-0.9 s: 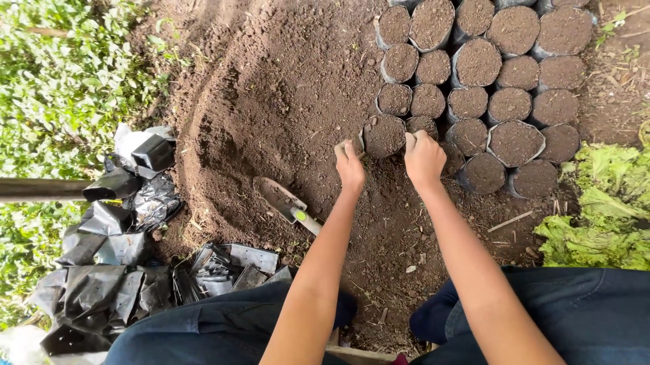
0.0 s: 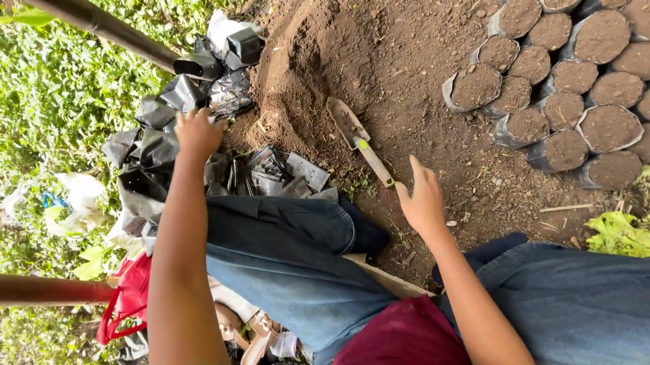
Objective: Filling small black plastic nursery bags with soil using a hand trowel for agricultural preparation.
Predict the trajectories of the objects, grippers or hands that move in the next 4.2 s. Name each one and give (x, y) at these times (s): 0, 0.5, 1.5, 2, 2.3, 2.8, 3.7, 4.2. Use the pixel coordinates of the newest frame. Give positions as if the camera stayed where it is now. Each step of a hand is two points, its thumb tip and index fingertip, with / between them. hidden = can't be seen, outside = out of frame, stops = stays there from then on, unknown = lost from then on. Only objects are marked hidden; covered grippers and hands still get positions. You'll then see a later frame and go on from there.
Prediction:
metal hand trowel: (359, 140) (359, 140) (359, 140) (359, 140) (359, 140) (359, 140) (373, 123) (364, 114)
small open black nursery bag: (243, 48) (243, 48) (230, 38) (380, 124) (406, 136) (398, 154) (326, 135) (312, 108)
left hand: (227, 124)/(210, 112) (216, 121)/(198, 120) (192, 51)/(212, 58) (326, 116)/(357, 121) (363, 129)/(386, 137) (388, 140)/(365, 131) (308, 125)/(305, 120) (292, 105)/(291, 101)
right hand: (399, 182)/(413, 155) (381, 192)/(387, 166) (377, 182)/(384, 160) (398, 151)/(402, 128) (423, 153)/(425, 138) (410, 161)/(415, 142) (385, 139)/(390, 136) (376, 137)/(373, 130)

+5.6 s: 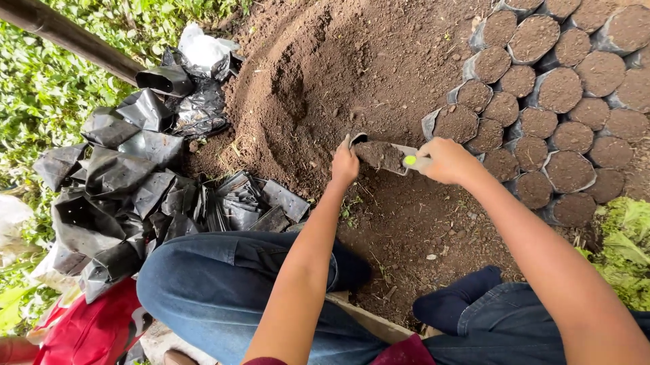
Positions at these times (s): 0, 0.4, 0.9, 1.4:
metal hand trowel: (400, 159) (388, 143) (398, 132) (346, 96)
right hand: (419, 165)/(417, 163) (406, 143)/(407, 144) (416, 151)/(415, 140) (356, 111)/(355, 98)

